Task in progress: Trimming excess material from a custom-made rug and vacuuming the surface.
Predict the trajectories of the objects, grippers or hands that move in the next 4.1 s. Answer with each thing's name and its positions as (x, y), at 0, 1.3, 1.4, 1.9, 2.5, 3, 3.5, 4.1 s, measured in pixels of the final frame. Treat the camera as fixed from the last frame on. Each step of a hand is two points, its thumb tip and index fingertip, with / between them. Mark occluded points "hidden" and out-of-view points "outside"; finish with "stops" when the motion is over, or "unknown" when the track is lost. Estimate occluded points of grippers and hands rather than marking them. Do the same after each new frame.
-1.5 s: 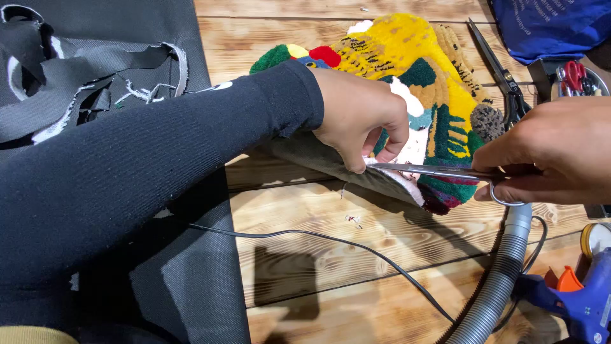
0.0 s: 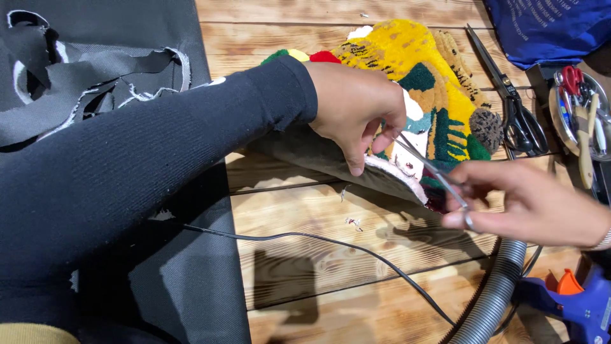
colorful tufted rug: (401, 115) (381, 102) (382, 101) (395, 104) (389, 144) (404, 140) (381, 148) (398, 154)
slim silver scissors: (434, 173) (424, 77) (457, 63) (382, 106) (518, 88) (486, 122) (460, 133) (454, 156)
left hand: (354, 176)/(370, 150) (359, 158)/(331, 131) (358, 161)/(329, 133) (362, 173)/(334, 137) (385, 156)/(349, 95) (408, 145)/(396, 68) (359, 222)/(392, 179) (366, 212)/(363, 186)
right hand: (466, 234)/(467, 213) (376, 131)/(397, 131) (394, 120)/(419, 121) (384, 148)/(396, 142) (474, 138)/(451, 142) (432, 164)/(422, 157) (427, 194)/(424, 183) (439, 213)/(419, 202)

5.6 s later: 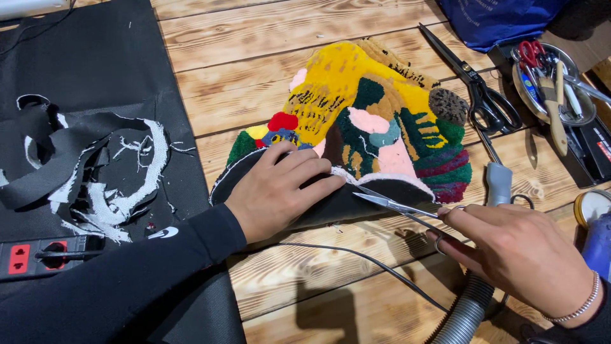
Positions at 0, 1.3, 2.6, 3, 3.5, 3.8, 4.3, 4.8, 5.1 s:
slim silver scissors: (403, 209) (387, 186) (388, 176) (391, 184) stops
left hand: (315, 194)/(341, 178) (326, 191)/(332, 172) (327, 188)/(326, 166) (330, 190)/(326, 165) (329, 190)/(326, 165) (329, 189)/(324, 165) (326, 186)/(330, 168) (327, 186)/(327, 170) (330, 187)/(330, 173)
right hand: (445, 246)/(448, 222) (434, 210)/(428, 189) (455, 192)/(428, 172) (441, 206)/(433, 183) (436, 204)/(428, 183) (441, 204)/(425, 181) (436, 210)/(429, 185) (443, 213)/(441, 190) (449, 213)/(443, 192)

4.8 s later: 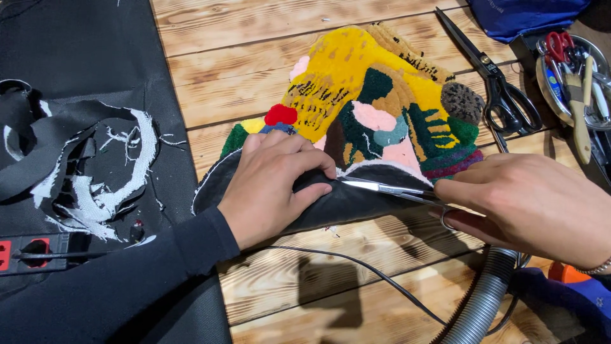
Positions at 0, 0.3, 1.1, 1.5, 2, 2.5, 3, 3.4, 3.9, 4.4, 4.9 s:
slim silver scissors: (393, 190) (393, 189) (395, 185) (397, 181) (395, 179) (394, 181) (392, 189) (391, 195) (388, 200) (383, 207) (379, 207)
right hand: (451, 223)/(450, 197) (458, 223)/(452, 200) (470, 215)/(436, 179) (467, 210)/(439, 179) (466, 206)/(450, 179) (459, 210)/(435, 179) (447, 220)/(437, 192) (452, 229)/(454, 207) (440, 241)/(442, 215) (420, 244)/(430, 222) (406, 243)/(421, 229)

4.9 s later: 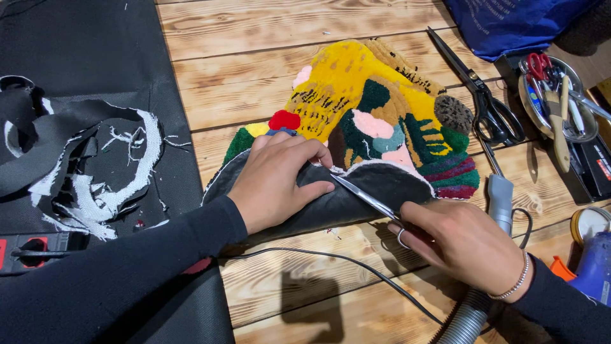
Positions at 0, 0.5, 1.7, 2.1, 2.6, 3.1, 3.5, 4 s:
slim silver scissors: (375, 204) (369, 205) (374, 199) (383, 189) (395, 212) (397, 213) (399, 214) (402, 219)
left hand: (330, 190)/(324, 168) (332, 192)/(325, 168) (333, 196)/(314, 167) (334, 199)/(315, 168) (333, 202)/(326, 173) (334, 200)/(340, 173) (331, 200)/(331, 178) (334, 202)/(332, 178)
right hand: (401, 237)/(414, 224) (381, 240)/(409, 227) (391, 232)/(414, 220) (408, 226)/(435, 213) (427, 252)/(448, 231) (427, 256)/(444, 235) (438, 259)/(469, 241) (445, 262)/(458, 248)

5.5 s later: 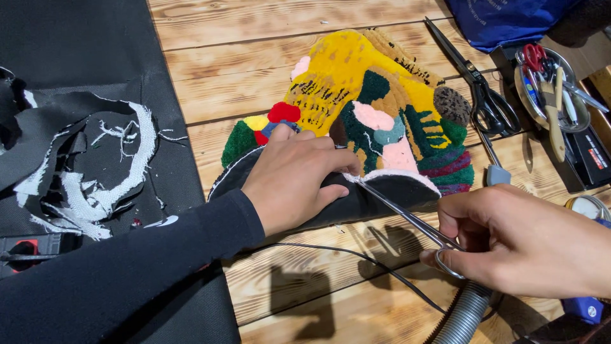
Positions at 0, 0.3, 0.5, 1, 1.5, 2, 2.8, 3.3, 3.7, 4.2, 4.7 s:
slim silver scissors: (405, 215) (405, 216) (404, 217) (414, 211) (410, 226) (408, 222) (401, 235) (403, 230) (400, 231) (401, 228) (400, 216)
left hand: (346, 197)/(354, 175) (342, 197)/(350, 179) (342, 197)/(348, 180) (347, 197)/(343, 179) (346, 198)/(342, 180) (349, 194)/(343, 179) (350, 196)/(344, 182) (348, 195)/(342, 180) stops
right hand: (445, 261)/(470, 248) (446, 259)/(467, 247) (447, 259)/(462, 244) (447, 236)/(467, 239) (439, 265)/(453, 267) (434, 246)/(454, 268) (417, 264)/(436, 290) (423, 259)/(444, 281) (427, 281)/(459, 274) (429, 275)/(463, 268) (436, 260)/(443, 234)

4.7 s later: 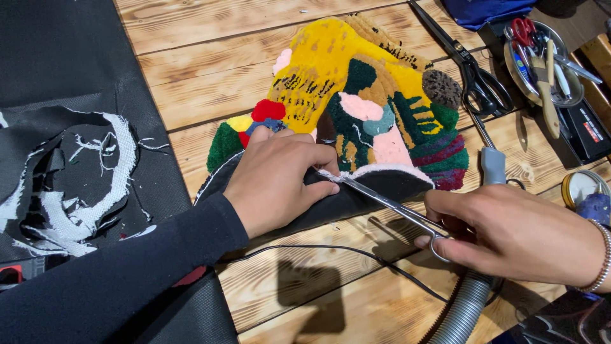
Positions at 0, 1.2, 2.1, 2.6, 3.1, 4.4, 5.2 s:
right hand: (432, 249)/(437, 222) (437, 243)/(431, 212) (432, 238)/(442, 216) (427, 243)/(436, 221) (430, 240)/(436, 227) (425, 248)/(440, 230) (437, 244)/(451, 229)

